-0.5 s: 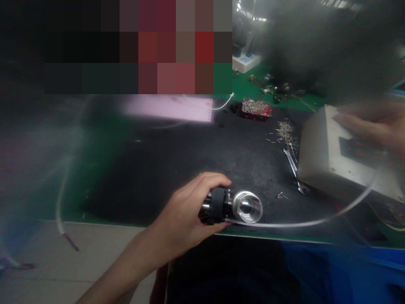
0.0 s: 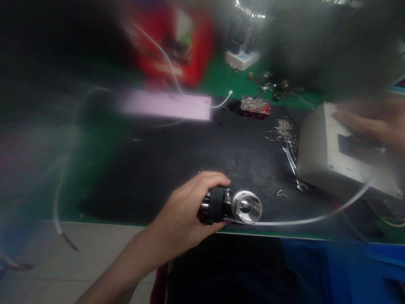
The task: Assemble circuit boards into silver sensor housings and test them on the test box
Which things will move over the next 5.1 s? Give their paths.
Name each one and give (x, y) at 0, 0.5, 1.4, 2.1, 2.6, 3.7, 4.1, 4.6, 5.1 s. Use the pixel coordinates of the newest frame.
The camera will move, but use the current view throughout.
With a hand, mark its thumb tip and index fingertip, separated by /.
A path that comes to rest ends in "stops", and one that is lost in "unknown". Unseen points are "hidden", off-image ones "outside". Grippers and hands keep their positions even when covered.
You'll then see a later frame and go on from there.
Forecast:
silver and black sensor housing with white cable: (229, 206) (229, 206) (228, 206) (228, 206) (229, 204) (229, 204) (229, 204) (229, 203) (226, 197)
right hand: (337, 119)/(339, 109) (334, 119)/(339, 113) (336, 119)/(341, 115) (338, 120)/(346, 120) (340, 115)/(338, 111) (337, 117)/(337, 112) (338, 117)/(337, 113) (338, 116)/(338, 114) (404, 91)/(387, 101)

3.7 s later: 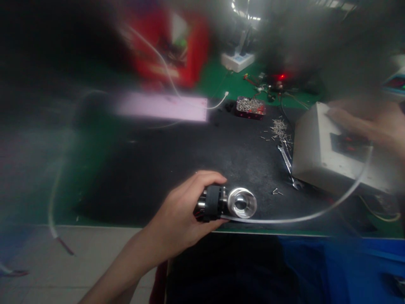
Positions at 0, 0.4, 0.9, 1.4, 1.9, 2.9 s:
silver and black sensor housing with white cable: (225, 203) (226, 203) (225, 202) (222, 196) (229, 198) (234, 213)
left hand: (224, 214)/(225, 184) (224, 215)/(225, 184) (224, 216)/(226, 185) (222, 209)/(222, 179) (286, 257)/(325, 267) (402, 181)/(401, 150)
right hand: (329, 116)/(329, 112) (330, 116)/(329, 112) (330, 116)/(330, 114) (390, 91)/(375, 100) (379, 165)/(368, 155) (399, 141)/(384, 131)

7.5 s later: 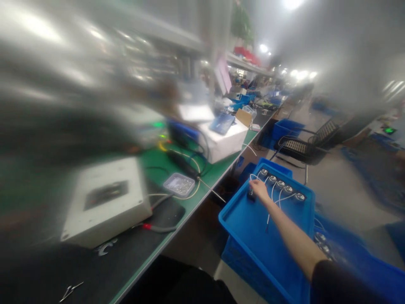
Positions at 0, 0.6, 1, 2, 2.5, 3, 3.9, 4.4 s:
silver and black sensor housing with white cable: (252, 194) outside outside hidden hidden hidden hidden outside
right hand: (255, 177)/(256, 176) (215, 303)/(193, 288) (163, 170)/(167, 145) (65, 296)/outside (22, 271)/outside (42, 262)/outside (57, 244)/outside (102, 179)/(107, 176)

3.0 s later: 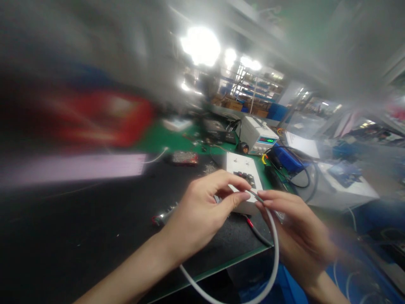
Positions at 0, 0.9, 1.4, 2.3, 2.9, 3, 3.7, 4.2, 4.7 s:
left hand: (250, 194)/(252, 191) (247, 199)/(258, 197) (250, 187)/(250, 180) (246, 187)/(251, 179) (245, 189)/(249, 178) (245, 188)/(249, 178) (244, 188)/(248, 179) (246, 189)/(246, 177) (244, 188)/(244, 180)
right hand: (263, 212)/(266, 207) (268, 205)/(265, 200) (261, 169)/(258, 168) (253, 169)/(251, 168) (253, 168)/(254, 169) (252, 168)/(254, 169) (253, 172)/(251, 171) (250, 171)/(248, 170) (248, 172)/(247, 171)

